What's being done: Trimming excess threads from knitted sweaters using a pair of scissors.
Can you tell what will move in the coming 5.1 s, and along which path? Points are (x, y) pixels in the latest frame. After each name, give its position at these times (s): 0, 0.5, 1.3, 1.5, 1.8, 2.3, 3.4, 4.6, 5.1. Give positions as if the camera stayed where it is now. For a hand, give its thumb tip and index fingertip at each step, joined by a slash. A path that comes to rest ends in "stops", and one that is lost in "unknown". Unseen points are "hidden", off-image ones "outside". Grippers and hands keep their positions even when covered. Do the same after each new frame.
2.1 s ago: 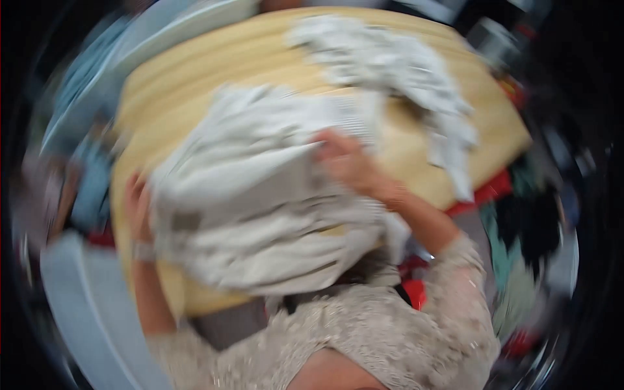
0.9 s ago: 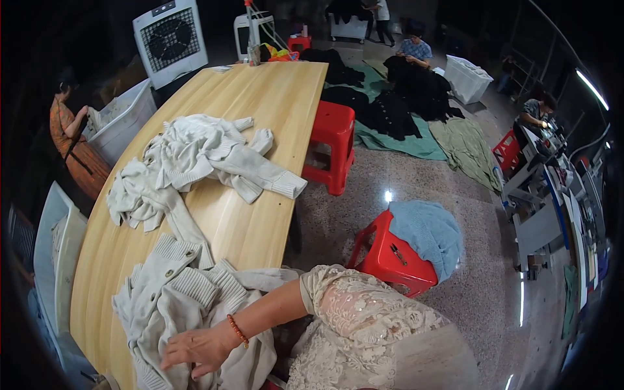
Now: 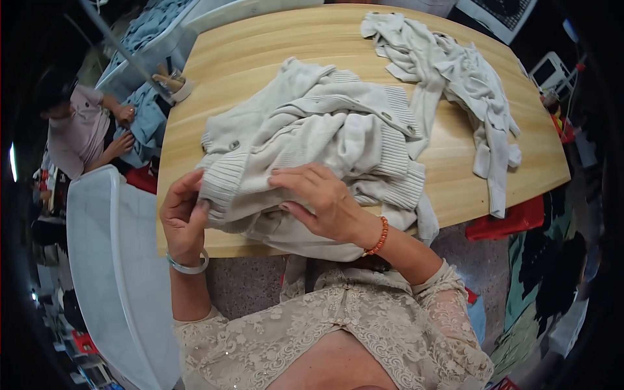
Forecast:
off-white buttoned knit cardigan: (307, 161) (333, 152) (316, 155) (314, 152) (309, 147) (321, 146) (318, 144) (309, 143) (309, 162)
left hand: (206, 205)/(203, 174) (205, 185)/(204, 162) (242, 181)/(239, 158) (230, 173)/(227, 149) (223, 162)/(221, 142) (232, 159)/(229, 142) (233, 166)/(233, 157) (230, 162)/(230, 153) (220, 183)/(216, 178)
right hand: (290, 203)/(278, 180) (306, 201)/(299, 183) (414, 200)/(416, 183) (468, 217)/(473, 206) (493, 234)/(497, 225) (536, 291)/(543, 297) (544, 324)/(548, 333) (555, 316)/(562, 323) (490, 140)/(497, 111)

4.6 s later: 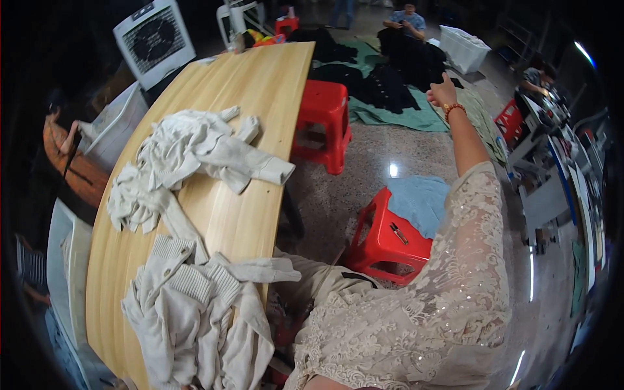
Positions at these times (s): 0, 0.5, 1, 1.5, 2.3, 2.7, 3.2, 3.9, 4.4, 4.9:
off-white buttoned knit cardigan: (198, 317) (205, 334) (182, 347) (175, 349) (198, 319) (197, 324) (198, 325) (188, 330) (199, 340) (195, 354)
left hand: (198, 384)/(190, 381) outside outside outside (160, 315)/(147, 301) (153, 323)/(150, 321) (118, 344)/(115, 336) outside/(119, 385) outside outside/(192, 387)
right hand: (434, 87)/(445, 73) (193, 193)/(173, 171) outside (221, 270)/(217, 264) (172, 263)/(167, 261) (138, 264)/(131, 261) (144, 284)/(140, 276) (136, 218)/(122, 224) (226, 269)/(209, 264) (196, 229)/(186, 231)

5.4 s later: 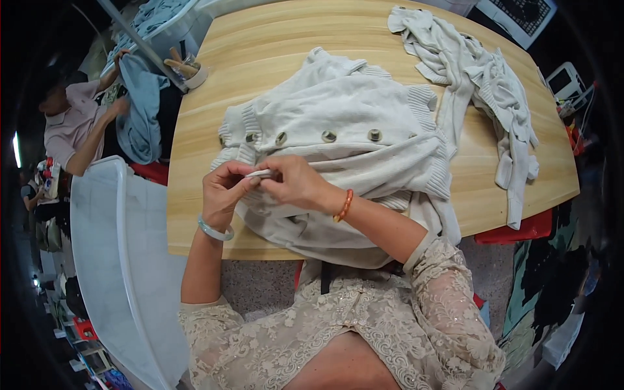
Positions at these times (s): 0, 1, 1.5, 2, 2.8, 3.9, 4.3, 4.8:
off-white buttoned knit cardigan: (336, 161) (343, 153) (337, 151) (360, 143) (343, 166) (362, 145) (361, 143) (355, 149)
left hand: (254, 177)/(251, 170) (268, 173)/(268, 171) (253, 179)/(257, 174) (258, 182)/(259, 169) (238, 173)/(242, 162) (273, 174)/(280, 165) (269, 167)/(275, 159) (270, 172)/(268, 169)
right hand: (263, 185)/(261, 172) (276, 200)/(272, 185) (270, 196)/(266, 179) (273, 188)/(270, 178) (311, 198)/(308, 189) (293, 181)/(296, 175) (295, 186)/(295, 177) (287, 189)/(290, 187)

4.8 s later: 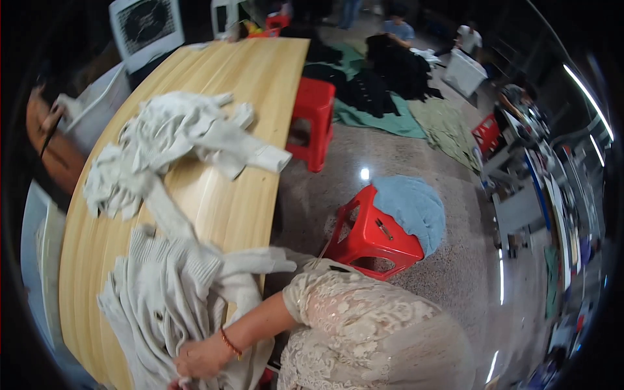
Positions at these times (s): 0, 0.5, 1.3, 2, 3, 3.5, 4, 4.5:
off-white buttoned knit cardigan: (175, 307) (167, 326) (161, 336) (165, 335) (167, 338) (168, 318) (175, 325) (171, 325)
left hand: (182, 381)/(182, 378) (164, 352)/(155, 343) (172, 340)/(175, 339) (184, 353)/(180, 344) (183, 308)/(182, 309) (186, 331)/(179, 319) (179, 329)/(177, 326) (184, 286)/(173, 274)
right hand: (197, 375)/(196, 372) (191, 348)/(188, 346) (189, 345)/(169, 341) (190, 339)/(181, 342) (198, 315)/(186, 314) (195, 320)/(178, 312) (194, 316)/(187, 314) (208, 292)/(199, 289)

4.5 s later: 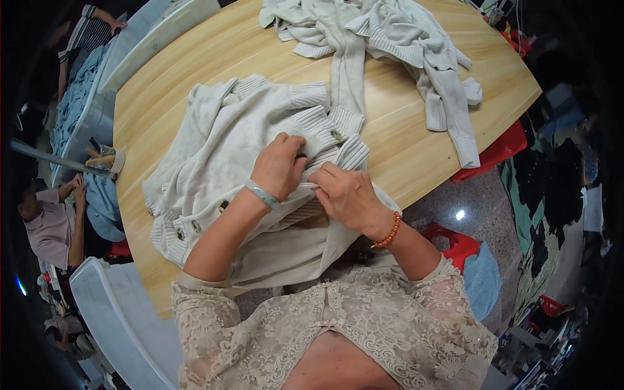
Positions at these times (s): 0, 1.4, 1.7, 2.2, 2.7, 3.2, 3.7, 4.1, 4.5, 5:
off-white buttoned knit cardigan: (253, 180) (270, 181) (276, 176) (258, 182) (257, 180) (242, 191) (250, 195) (245, 195) (247, 199) (463, 144)
left hand: (303, 162)/(304, 144) (280, 176)/(286, 173) (293, 177)/(286, 171) (347, 164)/(347, 158) (344, 158)/(339, 153) (362, 160)/(360, 159) (342, 165)/(343, 160) (342, 170)/(342, 161) (221, 138)/(206, 128) (433, 203)/(453, 47)
right hand: (321, 190)/(317, 181) (303, 189)/(299, 178) (349, 187)/(350, 176) (367, 184)/(365, 176) (361, 184)/(359, 174) (368, 176)/(363, 153) (369, 173)/(355, 160) (361, 167)/(357, 170) (337, 172)/(335, 127) (527, 146)/(490, 84)

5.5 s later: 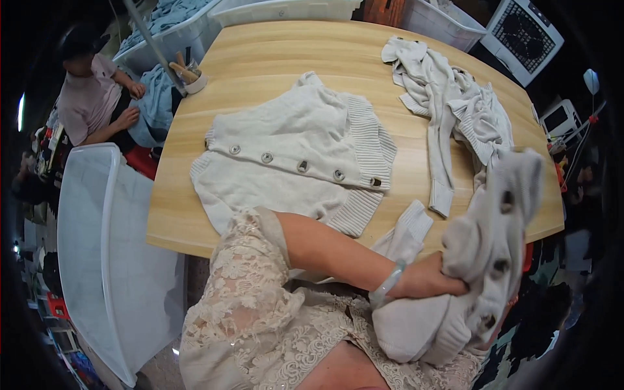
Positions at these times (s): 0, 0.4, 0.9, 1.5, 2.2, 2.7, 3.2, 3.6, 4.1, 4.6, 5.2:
off-white buttoned knit cardigan: (483, 268) (414, 247) (433, 124) hidden hidden hidden hidden hidden hidden hidden hidden
off-white buttoned knit cardigan: (297, 161) (297, 161) (297, 161) (297, 161) (328, 190) (335, 189) (341, 185) (337, 179) (308, 178) (325, 179) (337, 176)
left hand: (463, 289)/(475, 266) (413, 246)/(418, 235) (420, 57)/(428, 59) (227, 176)/(225, 152) (223, 141)/(229, 133) (234, 207)/(233, 192) (235, 182)/(233, 173) (240, 201)/(238, 194) (244, 192)/(245, 186) (259, 194)/(260, 191) (259, 214)/(266, 198)
right hand: (482, 249)/(465, 219) (440, 212)/(429, 201) (458, 205)/(447, 209) (363, 199)/(365, 174) (427, 136)/(416, 126) (404, 196)/(409, 181) (411, 161)/(417, 155) (248, 213)/(243, 190) (265, 208)/(266, 199) (267, 216)/(263, 201) (272, 217)/(270, 195)

